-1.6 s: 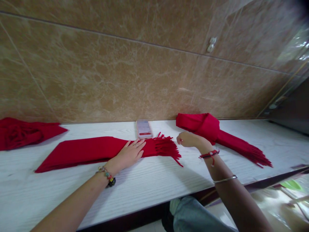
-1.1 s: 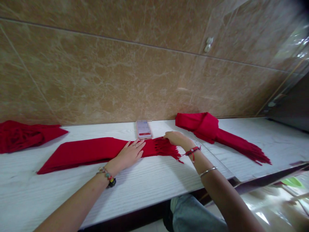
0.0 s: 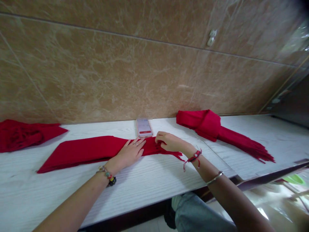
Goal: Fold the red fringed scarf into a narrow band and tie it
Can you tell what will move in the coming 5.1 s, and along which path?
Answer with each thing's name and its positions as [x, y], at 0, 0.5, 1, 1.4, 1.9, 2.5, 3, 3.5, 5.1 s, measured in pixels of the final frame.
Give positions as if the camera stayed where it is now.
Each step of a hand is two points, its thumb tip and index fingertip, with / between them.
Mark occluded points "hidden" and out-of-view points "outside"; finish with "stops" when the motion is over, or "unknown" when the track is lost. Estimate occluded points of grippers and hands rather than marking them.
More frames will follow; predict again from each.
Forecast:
right hand: [162, 144]/[155, 146] [162, 144]/[159, 146] [162, 145]/[158, 146] [185, 142]/[182, 147] [161, 147]/[159, 139] [161, 146]/[156, 147] [164, 142]/[159, 142] [181, 140]/[177, 140] [157, 158]/[154, 136]

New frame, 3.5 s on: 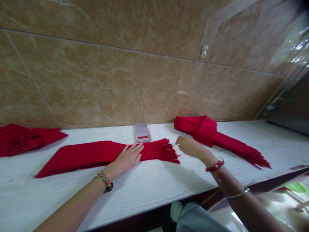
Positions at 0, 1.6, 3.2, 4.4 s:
red fringed scarf: hidden [111, 151] [122, 155] [131, 156]
right hand: [179, 145]/[174, 145] [155, 163]/[152, 141] [136, 161]/[132, 150] [148, 156]/[145, 148]

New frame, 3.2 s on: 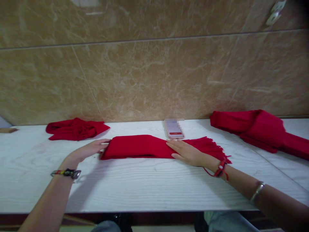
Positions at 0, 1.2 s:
red fringed scarf: [157, 148] [166, 150]
left hand: [111, 147]/[115, 143] [117, 142]/[118, 139]
right hand: [171, 156]/[165, 144] [183, 152]/[178, 144]

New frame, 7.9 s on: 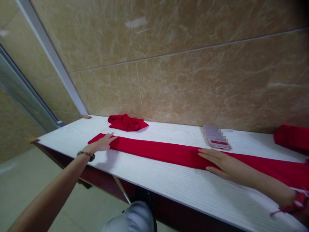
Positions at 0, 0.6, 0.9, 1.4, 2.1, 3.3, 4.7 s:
red fringed scarf: [181, 155] [178, 154] [179, 151] [180, 148] [185, 148] [179, 154] [183, 150]
left hand: [108, 146]/[117, 138] [153, 142]/[150, 144] [152, 139]/[148, 141] [149, 135]/[146, 138] [176, 154]/[179, 142] [197, 149]/[193, 147] [215, 163]/[224, 167]
right hand: [206, 167]/[197, 155] [194, 147]/[194, 149] [195, 144]/[193, 146] [194, 141]/[192, 142] [225, 154]/[218, 143] [292, 165]/[281, 166] outside/[294, 186]

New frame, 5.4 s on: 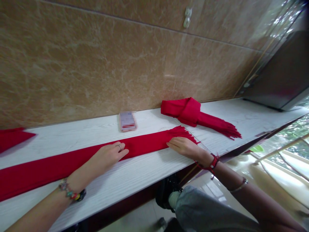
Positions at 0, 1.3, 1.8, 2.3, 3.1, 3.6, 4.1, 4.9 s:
red fringed scarf: [76, 160] [76, 158] [74, 158] [80, 160] [80, 159] [74, 163] [57, 170] [62, 166]
left hand: [117, 150]/[124, 153] [114, 157]/[125, 155] [114, 157]/[125, 155] [134, 156]/[139, 146] [128, 155]/[134, 146] [127, 157]/[131, 144] [108, 167]/[115, 154] [95, 163]/[116, 155]

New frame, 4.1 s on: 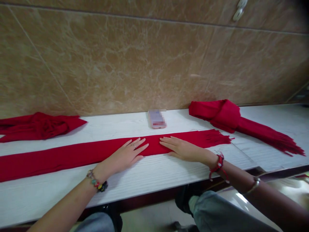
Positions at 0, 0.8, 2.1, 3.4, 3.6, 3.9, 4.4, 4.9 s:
red fringed scarf: [107, 150] [111, 148] [110, 147] [111, 146] [108, 146] [115, 147] [114, 146] [125, 147]
left hand: [143, 156]/[148, 146] [133, 151]/[150, 147] [132, 149]/[147, 146] [143, 151]/[145, 146] [126, 149]/[129, 152] [146, 145]/[145, 138] [148, 152]/[146, 140] [122, 158]/[124, 143]
right hand: [167, 153]/[158, 144] [173, 149]/[161, 148] [179, 146]/[170, 146] [162, 151]/[157, 139] [178, 146]/[172, 136] [185, 141]/[181, 134] [198, 137]/[192, 135] [139, 152]/[133, 140]

